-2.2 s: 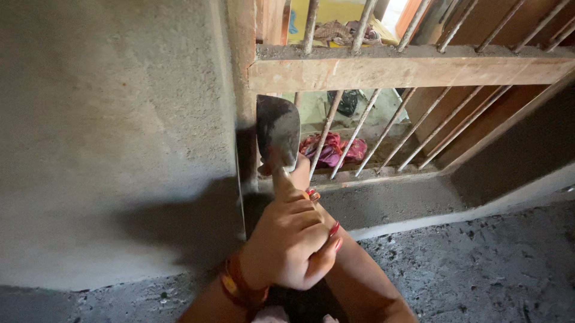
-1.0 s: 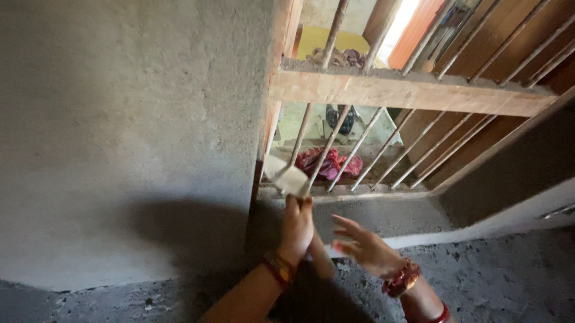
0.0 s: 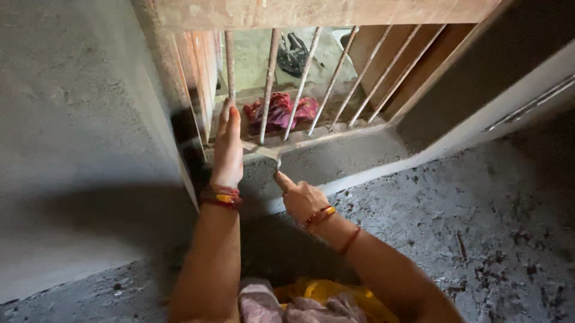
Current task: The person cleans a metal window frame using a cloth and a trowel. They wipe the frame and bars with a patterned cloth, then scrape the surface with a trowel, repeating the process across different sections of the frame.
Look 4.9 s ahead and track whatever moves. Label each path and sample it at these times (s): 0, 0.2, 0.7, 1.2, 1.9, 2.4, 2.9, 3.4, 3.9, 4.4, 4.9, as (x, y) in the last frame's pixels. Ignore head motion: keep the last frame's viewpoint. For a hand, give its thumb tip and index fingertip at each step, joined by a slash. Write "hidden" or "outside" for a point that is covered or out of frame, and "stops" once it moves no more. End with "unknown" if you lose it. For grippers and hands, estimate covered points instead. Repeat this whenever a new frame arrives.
metal trowel with wooden handle: (268, 155) (267, 156) (300, 160) (291, 163) (306, 160) (314, 151) (313, 156) (324, 155) (333, 150) (332, 158) (337, 153)
left hand: (231, 109)/(230, 96) (228, 110)/(226, 97) (226, 106)/(228, 96) (228, 104)/(230, 98) (224, 105)/(228, 97) (223, 106)/(226, 99) (227, 104)/(231, 100) (226, 107)/(229, 100) (226, 106)/(228, 100) (225, 106)/(227, 100) (217, 103)/(225, 98)
right hand: (289, 195)/(279, 174) (287, 201)/(278, 176) (314, 208)/(306, 187) (306, 203)/(297, 180) (319, 202)/(314, 184) (328, 198)/(321, 180) (323, 198)/(321, 171) (329, 198)/(325, 178) (342, 198)/(341, 177) (339, 207)/(334, 183) (348, 198)/(341, 181)

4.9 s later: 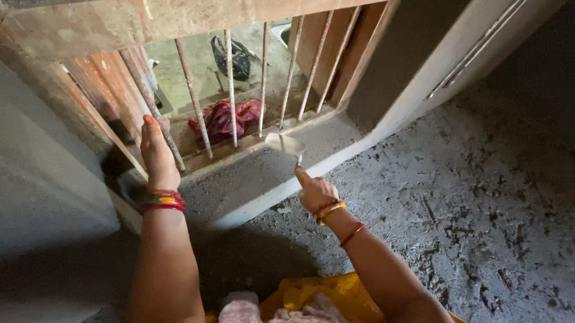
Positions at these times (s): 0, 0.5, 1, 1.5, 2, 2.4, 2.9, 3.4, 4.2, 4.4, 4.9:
metal trowel with wooden handle: (289, 147) (290, 142) (284, 147) (292, 151) (286, 153) (307, 145) (312, 135) (311, 142) (324, 136) (323, 137) (332, 89)
left hand: (147, 121)/(159, 114) (153, 123)/(161, 116) (150, 125)/(158, 120) (156, 120)/(168, 131) (154, 116)/(169, 128) (154, 118)/(168, 129) (155, 119)/(169, 131) (167, 125)/(168, 125) (236, 106)/(235, 103) (233, 111)/(235, 109) (232, 114)/(230, 112)
right hand: (308, 189)/(299, 173) (324, 174)/(308, 159) (311, 195)/(294, 174) (306, 195)/(295, 172) (311, 193)/(300, 170) (321, 191)/(313, 167) (316, 182)/(312, 160) (321, 187)/(313, 163) (327, 179)/(323, 155) (328, 178)/(323, 156) (303, 152)/(324, 119)

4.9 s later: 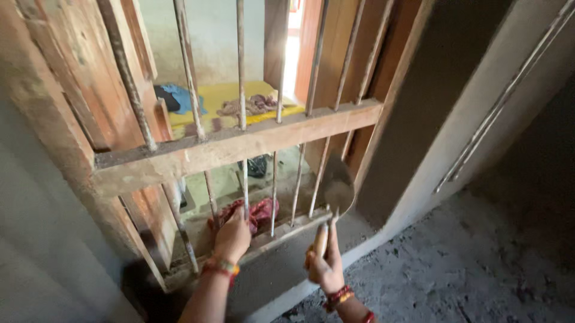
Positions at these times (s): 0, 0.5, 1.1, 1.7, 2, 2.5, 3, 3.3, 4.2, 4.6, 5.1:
metal trowel with wooden handle: (337, 193) (230, 183) (286, 173) (244, 168) (248, 158) (236, 171) (210, 175) (191, 170) (114, 195) (136, 180) (183, 78)
left hand: (247, 216)/(246, 214) (149, 218)/(124, 206) (185, 206)/(173, 202) (196, 209)/(181, 209) (196, 209)/(180, 206) (196, 209)/(180, 207) (195, 211)/(180, 208) stops
right hand: (313, 253)/(332, 220) (229, 265)/(238, 222) (339, 243)/(316, 207) (284, 238)/(244, 187) (290, 236)/(264, 188) (306, 252)/(256, 203) (283, 251)/(240, 200) (260, 246)/(213, 199) (209, 270)/(151, 218) (224, 268)/(174, 214) (244, 202)/(221, 125)

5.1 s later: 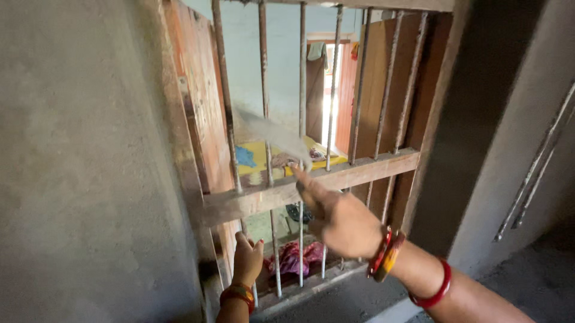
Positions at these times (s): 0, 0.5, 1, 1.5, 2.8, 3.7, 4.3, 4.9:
metal trowel with wooden handle: (281, 141) (285, 37) (274, 29) (265, 36) (331, 155) (372, 215) (354, 171) (272, 58)
left hand: (261, 240)/(249, 237) (260, 241)/(248, 239) (260, 239)/(248, 235) (263, 241)/(249, 239) (260, 240)/(247, 238) (253, 204)/(236, 202) (269, 177)/(245, 165) (270, 191)/(254, 177)
right hand: (317, 218)/(302, 168) (282, 117)/(280, 62) (293, 113)/(278, 61) (296, 110)/(277, 63) (361, 218)/(346, 175) (382, 253)/(377, 239) (373, 236)/(383, 184) (304, 125)/(301, 69)

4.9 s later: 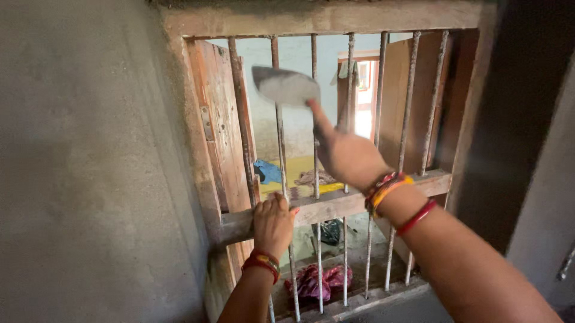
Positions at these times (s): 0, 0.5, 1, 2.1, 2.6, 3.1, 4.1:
metal trowel with wooden handle: (291, 90) (294, 181) (305, 213) (396, 213) (385, 231) (374, 272) (396, 302)
left hand: (291, 210)/(277, 195) (256, 225)/(237, 202) (261, 196)/(252, 218) (275, 262)/(254, 250) (270, 240)/(267, 247) (265, 241)/(264, 242) (262, 246)/(262, 248)
right hand: (321, 149)/(317, 98) (341, 217)/(313, 184) (353, 254)/(322, 210) (384, 259)/(407, 232) (370, 273)/(396, 249) (368, 311)/(386, 284) (324, 280)/(323, 270)

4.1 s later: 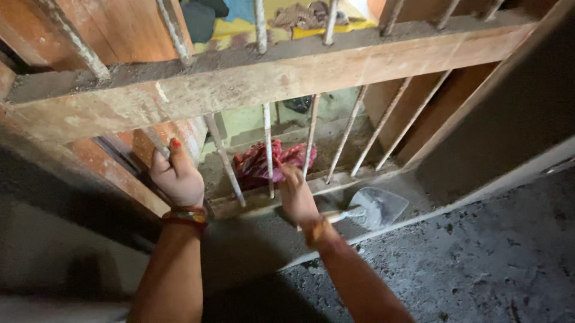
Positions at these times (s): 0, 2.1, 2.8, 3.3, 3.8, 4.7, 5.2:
red and pink patterned cloth: (270, 161) (391, 138) (366, 142) (349, 126) (356, 154) (458, 0) outside
left hand: (175, 143)/(180, 144) (188, 143)/(194, 157) (186, 145)/(189, 153) (318, 228)/(310, 205) (371, 193)/(380, 170) (325, 31)/(308, 40) (321, 31)/(301, 42)
right hand: (281, 180)/(282, 168) (417, 61)/(430, 37) (398, 80)/(412, 40) (378, 111)/(388, 75) (377, 161)/(383, 140) (452, 22)/outside outside

